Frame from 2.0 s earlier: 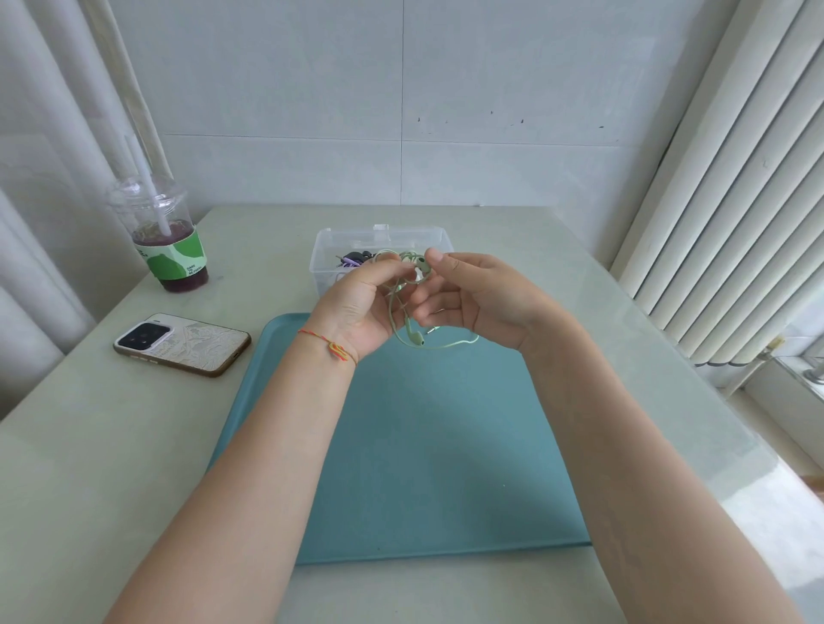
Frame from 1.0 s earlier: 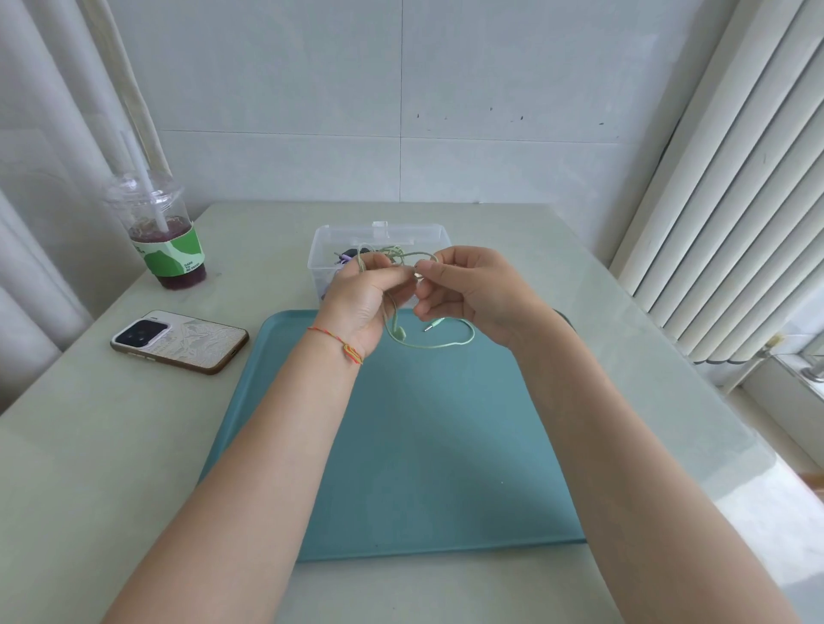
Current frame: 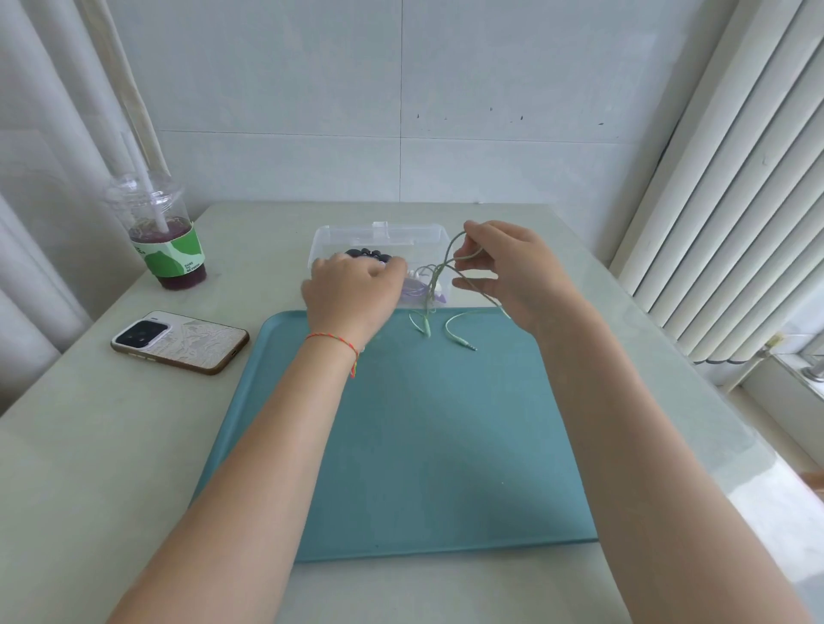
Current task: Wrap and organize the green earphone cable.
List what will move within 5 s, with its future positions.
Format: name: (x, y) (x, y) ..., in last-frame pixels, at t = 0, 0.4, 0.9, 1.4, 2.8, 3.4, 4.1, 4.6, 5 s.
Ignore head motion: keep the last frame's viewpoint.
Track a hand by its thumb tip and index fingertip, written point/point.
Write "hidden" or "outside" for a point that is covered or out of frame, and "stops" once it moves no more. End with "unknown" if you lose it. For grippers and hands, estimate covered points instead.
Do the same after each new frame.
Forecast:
green wired earphones: (440, 286) (431, 294) (411, 301) (405, 281) (449, 291) (450, 325) (439, 325) (432, 311) (425, 338)
left hand: (390, 261)/(384, 299) (424, 271)/(427, 277) (415, 255)/(416, 273) (383, 279)/(387, 266) (411, 260)/(412, 255) (434, 268)/(438, 286) (411, 270)/(418, 258) (383, 260)/(389, 270) (382, 297)/(408, 279)
right hand: (465, 227)/(466, 251) (462, 235)/(463, 259) (456, 282)/(449, 286) (500, 229)/(491, 227) (458, 248)/(462, 248) (443, 273)/(449, 287) (434, 300)/(437, 305) (475, 296)/(455, 291) (459, 316)/(433, 316)

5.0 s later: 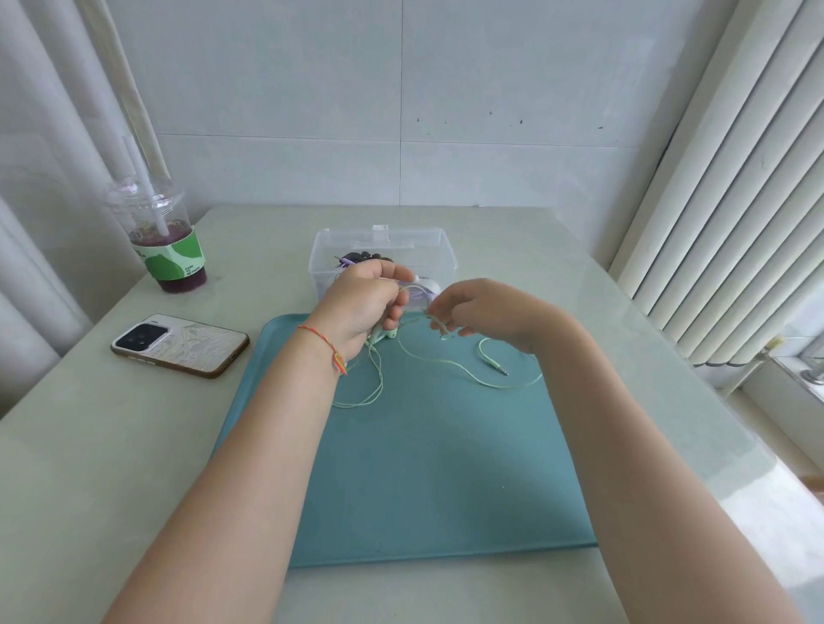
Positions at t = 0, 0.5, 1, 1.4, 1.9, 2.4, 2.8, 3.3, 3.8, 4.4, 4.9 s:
green wired earphones: (425, 341) (430, 325) (435, 321) (429, 327) (432, 317) (431, 318) (418, 323) (408, 342) (420, 357) (465, 373) (435, 336)
left hand: (382, 300)/(408, 282) (411, 265)/(411, 291) (420, 286)/(419, 302) (425, 287)/(417, 307) (405, 285)/(406, 298) (382, 282)/(389, 289) (416, 267)/(418, 284) (385, 245)/(395, 260) (427, 245)/(446, 286) (471, 256)/(467, 266) (398, 273)/(394, 293)
right hand: (459, 319)/(433, 320) (446, 294)/(442, 309) (461, 278)/(452, 273) (442, 288)/(435, 283) (482, 246)/(486, 239) (520, 275)/(525, 283) (453, 280)/(430, 262) (451, 299)/(449, 302) (444, 267)/(451, 294) (496, 218)/(497, 215) (534, 314)/(528, 320)

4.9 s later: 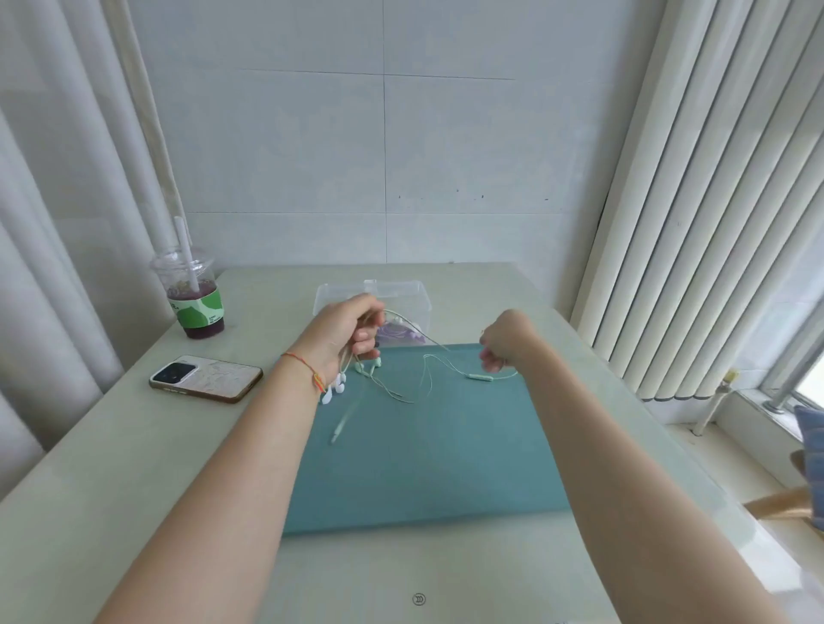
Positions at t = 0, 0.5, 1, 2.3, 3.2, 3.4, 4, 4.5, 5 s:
green wired earphones: (412, 358) (418, 375) (425, 373) (427, 370) (412, 378) (415, 378) (423, 375) (423, 375) (432, 376)
left hand: (382, 309)/(379, 322) (412, 313)/(410, 335) (394, 359)/(397, 351) (414, 284)/(432, 294) (361, 264)/(382, 256) (366, 270)/(384, 266) (394, 297)/(403, 306) (391, 284)/(405, 280) (407, 289)/(413, 318)
right hand: (489, 340)/(486, 346) (416, 326)/(414, 333) (458, 271)/(453, 275) (419, 295)/(418, 320) (380, 327)/(381, 353) (379, 330)/(383, 358) (398, 299)/(402, 306) (391, 308)/(394, 314) (410, 292)/(415, 298)

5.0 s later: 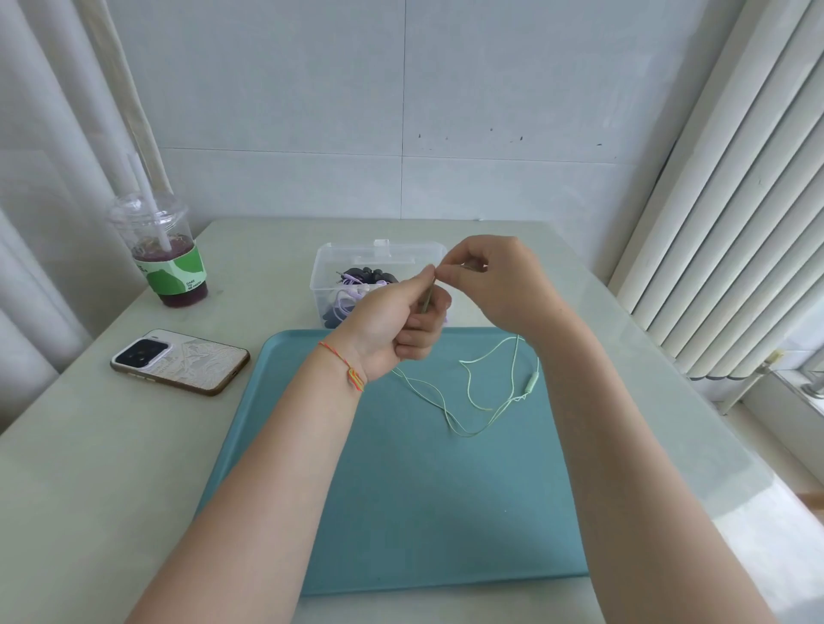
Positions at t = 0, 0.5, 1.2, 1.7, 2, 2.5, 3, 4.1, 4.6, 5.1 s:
green wired earphones: (463, 383) (459, 384) (461, 381) (456, 375) (436, 364) (444, 373) (463, 367) (459, 363) (437, 354) (438, 373)
left hand: (434, 265)/(441, 307) (419, 268)/(405, 295) (441, 285)/(452, 309) (428, 266)/(456, 270) (392, 255)/(417, 248) (387, 272)/(384, 281) (444, 303)/(430, 318) (441, 280)/(438, 325) (385, 243)/(417, 239) (398, 251)/(427, 247)
right hand: (438, 268)/(443, 277) (436, 271)/(434, 285) (448, 274)/(439, 284) (445, 282)/(428, 287) (403, 277)/(436, 263) (407, 281)/(423, 275) (465, 245)/(453, 259) (444, 273)/(450, 284) (419, 313)/(411, 336) (403, 332)/(423, 341)

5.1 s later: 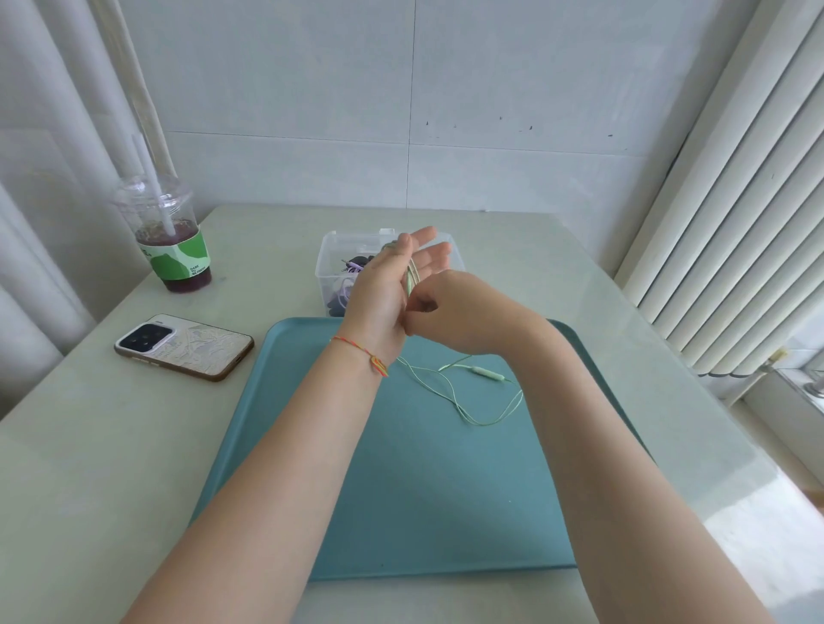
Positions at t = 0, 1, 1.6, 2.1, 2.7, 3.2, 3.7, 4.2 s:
green wired earphones: (444, 363) (461, 351) (452, 333) (445, 329) (421, 321) (429, 331) (430, 304) (413, 303)
left hand: (406, 238)/(435, 235) (445, 263)/(436, 316) (424, 252)/(406, 282) (422, 254)/(410, 285) (375, 235)/(385, 241) (427, 268)/(443, 300) (410, 234)/(417, 254) (415, 250)/(437, 269)
right hand: (410, 320)/(429, 330) (442, 285)/(443, 292) (435, 280)/(439, 295) (435, 282)/(439, 292) (419, 295)/(404, 316) (436, 282)/(443, 294) (442, 268)/(433, 294) (432, 290)/(435, 312)

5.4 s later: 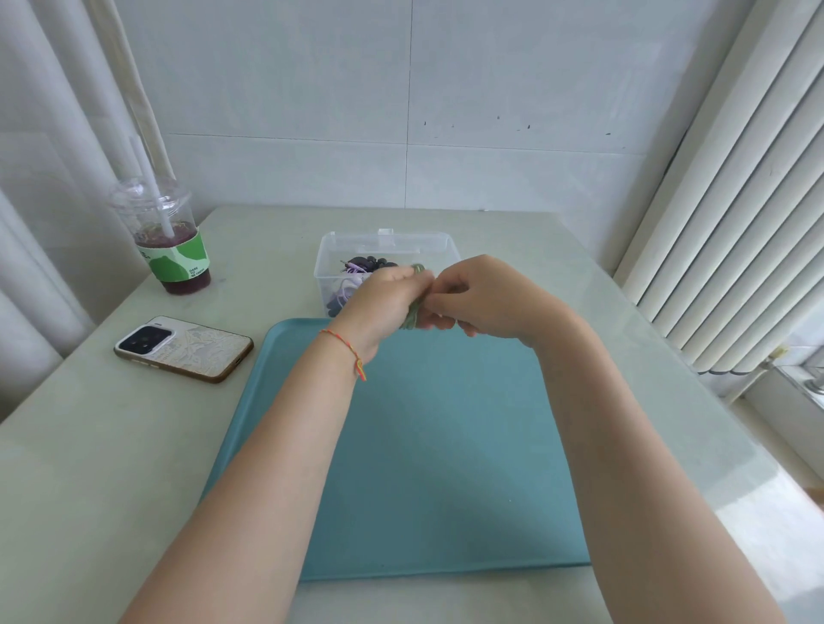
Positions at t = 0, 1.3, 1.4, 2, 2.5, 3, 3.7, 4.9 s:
green wired earphones: (415, 306) (417, 336) (419, 335) (400, 328) (414, 329) (437, 306) (441, 312) (458, 332)
white cable tie with round ends: hidden hidden hidden (332, 367) (345, 367) (419, 306) (411, 312) (435, 331)
left hand: (428, 273)/(443, 297) (406, 245)/(424, 309) (404, 246)/(422, 316) (348, 293)/(359, 308) (345, 369)/(350, 362) (411, 334)/(435, 304) (424, 256)/(422, 300) (460, 303)/(452, 325)
right hand: (436, 303)/(435, 321) (410, 317)/(408, 307) (417, 314)/(410, 309) (401, 305)/(398, 305) (415, 305)/(413, 304) (438, 285)/(435, 283) (440, 286)/(436, 282) (450, 311)/(447, 312)

